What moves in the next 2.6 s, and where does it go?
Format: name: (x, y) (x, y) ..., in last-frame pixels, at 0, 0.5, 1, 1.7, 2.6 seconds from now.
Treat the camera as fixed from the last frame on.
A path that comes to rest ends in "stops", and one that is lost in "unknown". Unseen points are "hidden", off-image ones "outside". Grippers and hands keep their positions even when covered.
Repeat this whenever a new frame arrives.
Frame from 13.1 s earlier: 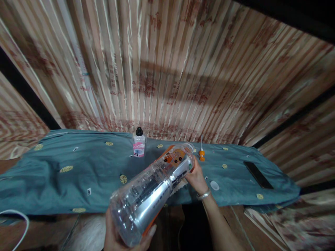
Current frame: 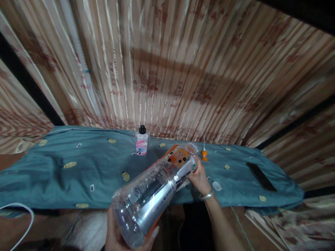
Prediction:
large clear plastic bottle with silver and orange label: (155, 193) (155, 193) (155, 192) (155, 183) (159, 179)

